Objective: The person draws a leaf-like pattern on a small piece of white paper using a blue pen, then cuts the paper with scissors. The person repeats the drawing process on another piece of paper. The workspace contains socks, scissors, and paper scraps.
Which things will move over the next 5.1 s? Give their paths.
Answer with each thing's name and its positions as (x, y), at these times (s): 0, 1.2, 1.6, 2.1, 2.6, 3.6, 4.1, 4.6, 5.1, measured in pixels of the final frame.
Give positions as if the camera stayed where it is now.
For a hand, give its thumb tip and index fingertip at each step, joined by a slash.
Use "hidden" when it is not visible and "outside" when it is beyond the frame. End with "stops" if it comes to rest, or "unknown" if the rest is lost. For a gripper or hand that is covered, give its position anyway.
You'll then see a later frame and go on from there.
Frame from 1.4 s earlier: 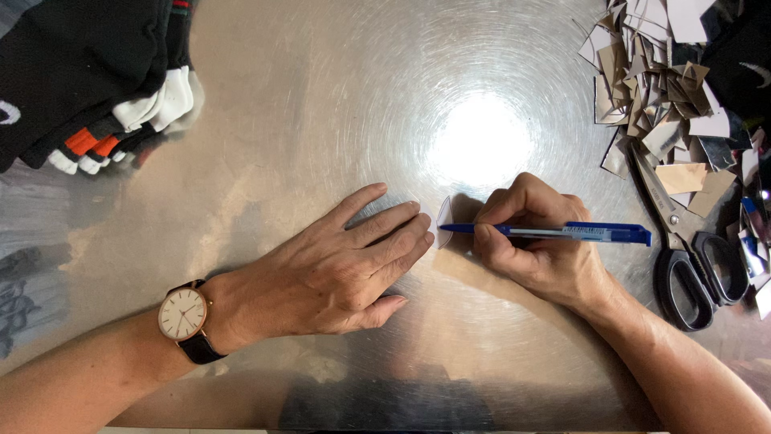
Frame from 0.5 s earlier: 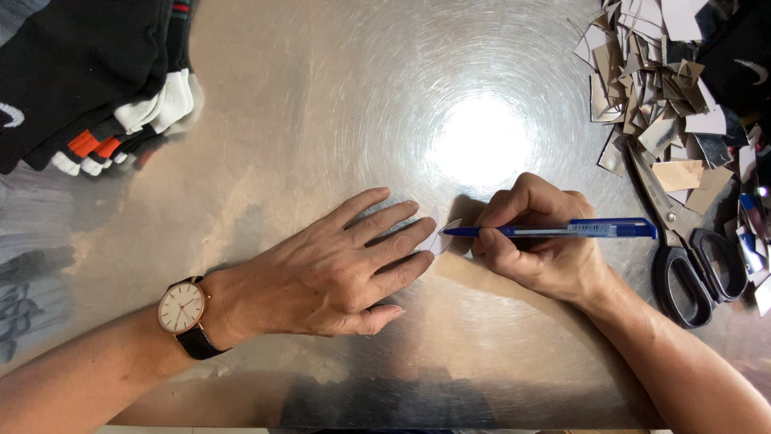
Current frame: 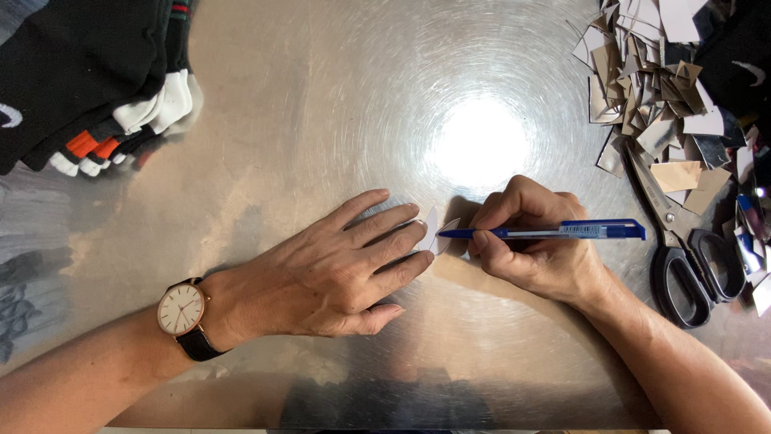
blue ballpoint pen: (541, 231) (540, 220) (556, 217) (536, 221) (530, 228) (523, 240) (523, 241) (548, 229) (533, 242)
left hand: (397, 320)/(421, 263) (397, 322)/(424, 262) (395, 320)/(421, 264) (395, 320)/(421, 264) (394, 322)/(423, 263) (391, 321)/(420, 264) (388, 312)/(416, 259) (384, 305)/(429, 257) (387, 313)/(434, 257)
right hand: (474, 239)/(490, 231) (480, 215)/(492, 212) (490, 204)/(503, 203) (476, 212)/(489, 209) (470, 221)/(484, 216) (459, 246)/(475, 239) (461, 256)/(477, 250) (487, 234)/(496, 228) (470, 243)/(484, 237)

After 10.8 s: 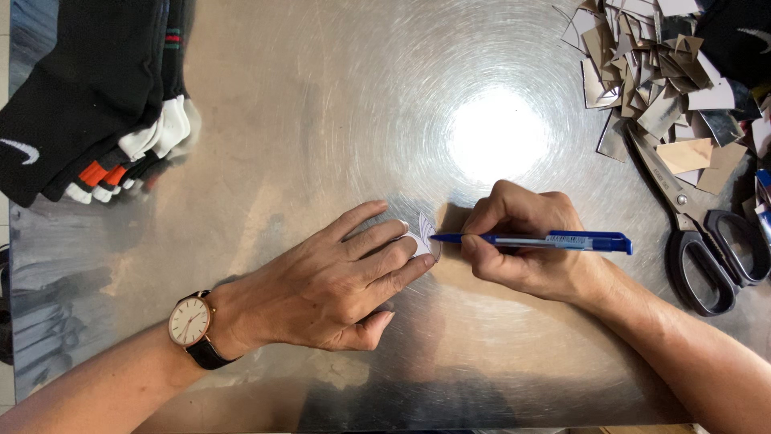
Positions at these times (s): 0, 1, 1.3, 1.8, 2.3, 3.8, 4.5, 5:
blue ballpoint pen: (530, 241) (533, 241) (529, 239) (532, 232) (530, 239) (537, 233) (549, 215) (552, 199)
small white leaf-shaped paper: (422, 240) (420, 241) (419, 241) (422, 242) (420, 242) (423, 241) (435, 255) (435, 254)
left hand: (384, 315)/(429, 263) (389, 316)/(417, 265) (389, 316)/(419, 264) (388, 318)/(420, 264) (389, 318)/(419, 263) (389, 315)/(421, 263) (385, 342)/(430, 280) (394, 351)/(428, 279)
right hand: (465, 245)/(482, 239) (471, 250)/(487, 248) (467, 248)/(484, 244) (468, 237)/(485, 233) (469, 250)/(485, 248) (471, 239)/(488, 238) (493, 216)/(494, 209) (490, 216)/(496, 218)

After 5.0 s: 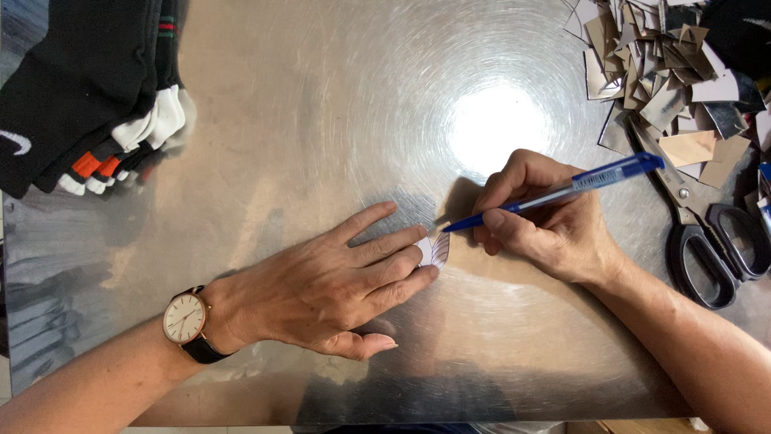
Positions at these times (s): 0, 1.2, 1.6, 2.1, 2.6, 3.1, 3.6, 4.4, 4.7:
blue ballpoint pen: (553, 195) (532, 224) (535, 215) (537, 215) (552, 221) (540, 224) (539, 233) (534, 222) (533, 223)
left hand: (392, 349)/(427, 275) (391, 349)/(413, 282) (390, 350)/(410, 282) (392, 353)/(408, 283) (388, 351)/(417, 279) stops
right hand: (490, 212)/(496, 214) (465, 248)/(479, 245) (467, 238)/(481, 234) (469, 234)/(484, 232) (479, 244)/(490, 244) (469, 239)/(482, 235) (468, 251)/(485, 247) (464, 238)/(480, 236) (463, 235)/(477, 229)

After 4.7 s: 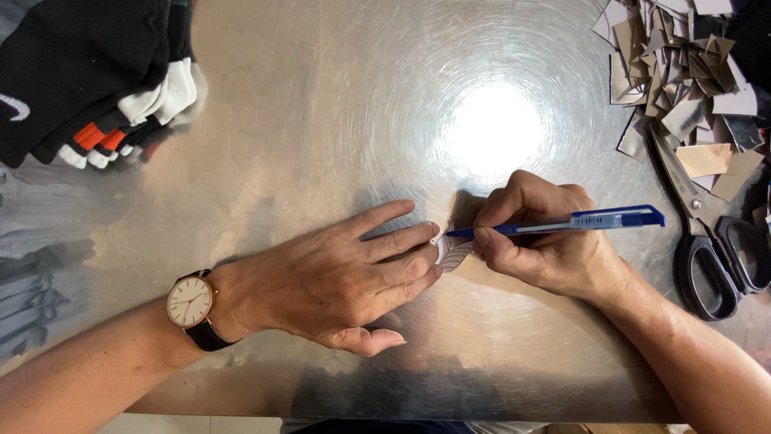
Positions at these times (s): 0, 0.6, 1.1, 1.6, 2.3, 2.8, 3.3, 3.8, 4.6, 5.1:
blue ballpoint pen: (554, 227) (568, 229) (577, 221) (565, 252) (541, 263) (539, 262) (541, 254) (539, 258) (545, 255) (549, 246)
small white leaf-shaped paper: (448, 251) (444, 249) (440, 243) (431, 240) stops
left hand: (395, 350)/(428, 276) (398, 349)/(435, 271) (397, 350)/(439, 267) (385, 286)/(415, 256) (377, 289)/(405, 269) (376, 290)/(404, 270) (379, 291)/(409, 267) stops
right hand: (481, 235)/(495, 230) (493, 244)/(508, 241) (501, 218)/(514, 210) (484, 253)/(495, 246) (465, 272)/(480, 264) (464, 271)/(478, 264) (469, 257)/(480, 249) (472, 269)/(484, 262) (472, 260)/(485, 256) (474, 249)/(487, 239)

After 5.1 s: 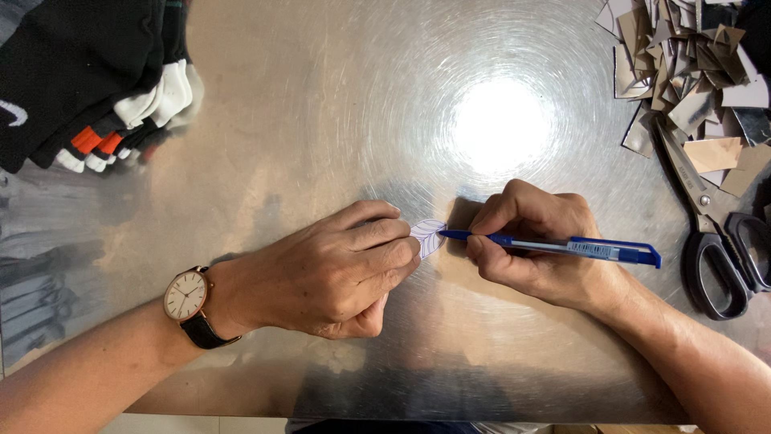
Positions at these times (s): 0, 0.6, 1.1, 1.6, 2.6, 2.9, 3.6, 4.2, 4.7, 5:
blue ballpoint pen: (549, 245) (562, 243) (551, 248) (553, 241) (551, 242) (553, 235) (574, 228) (552, 222) (558, 218) (554, 237)
left hand: (379, 285)/(409, 262) (378, 289)/(408, 264) (379, 286)/(405, 265) (378, 285)/(407, 265) (379, 283)/(405, 265) (377, 286)/(404, 265) (385, 292)/(415, 259) (399, 303)/(411, 263) (399, 304)/(414, 264) (396, 298)/(415, 263)
right hand: (473, 248)/(486, 237) (484, 251)/(499, 245) (474, 255)/(489, 250) (477, 243)/(491, 237) (477, 249)/(490, 246) (478, 239)/(492, 236) (492, 234)/(505, 234) (489, 223)/(485, 208) (493, 225)/(491, 221) (485, 249)/(500, 248)

